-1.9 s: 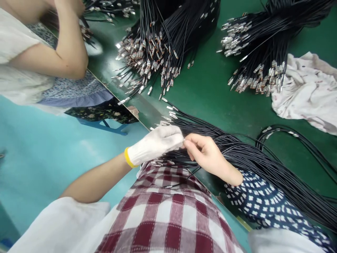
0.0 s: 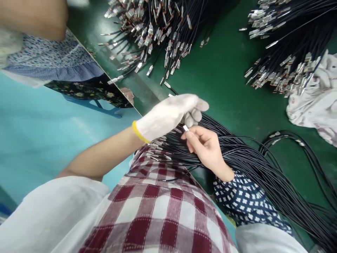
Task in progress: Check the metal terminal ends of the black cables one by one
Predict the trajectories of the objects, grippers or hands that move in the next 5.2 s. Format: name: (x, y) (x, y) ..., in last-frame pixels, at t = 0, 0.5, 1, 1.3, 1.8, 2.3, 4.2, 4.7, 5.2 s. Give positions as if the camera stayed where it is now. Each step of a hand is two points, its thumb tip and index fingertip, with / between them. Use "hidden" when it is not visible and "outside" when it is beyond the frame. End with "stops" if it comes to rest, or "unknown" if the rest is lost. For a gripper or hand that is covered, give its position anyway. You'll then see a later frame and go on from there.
long bundle of black cables: (253, 165) (253, 165) (253, 165) (253, 165) (253, 165) (253, 165) hidden (188, 127) (276, 188)
right hand: (186, 132)/(183, 140) (183, 131)/(181, 138) (183, 129)/(181, 137) (184, 129)/(181, 137) (183, 130)/(181, 137) (183, 133)/(179, 136) (213, 139)/(231, 121) unknown

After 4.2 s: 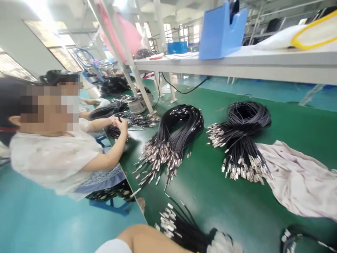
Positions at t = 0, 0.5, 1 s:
long bundle of black cables: hidden (191, 239) outside

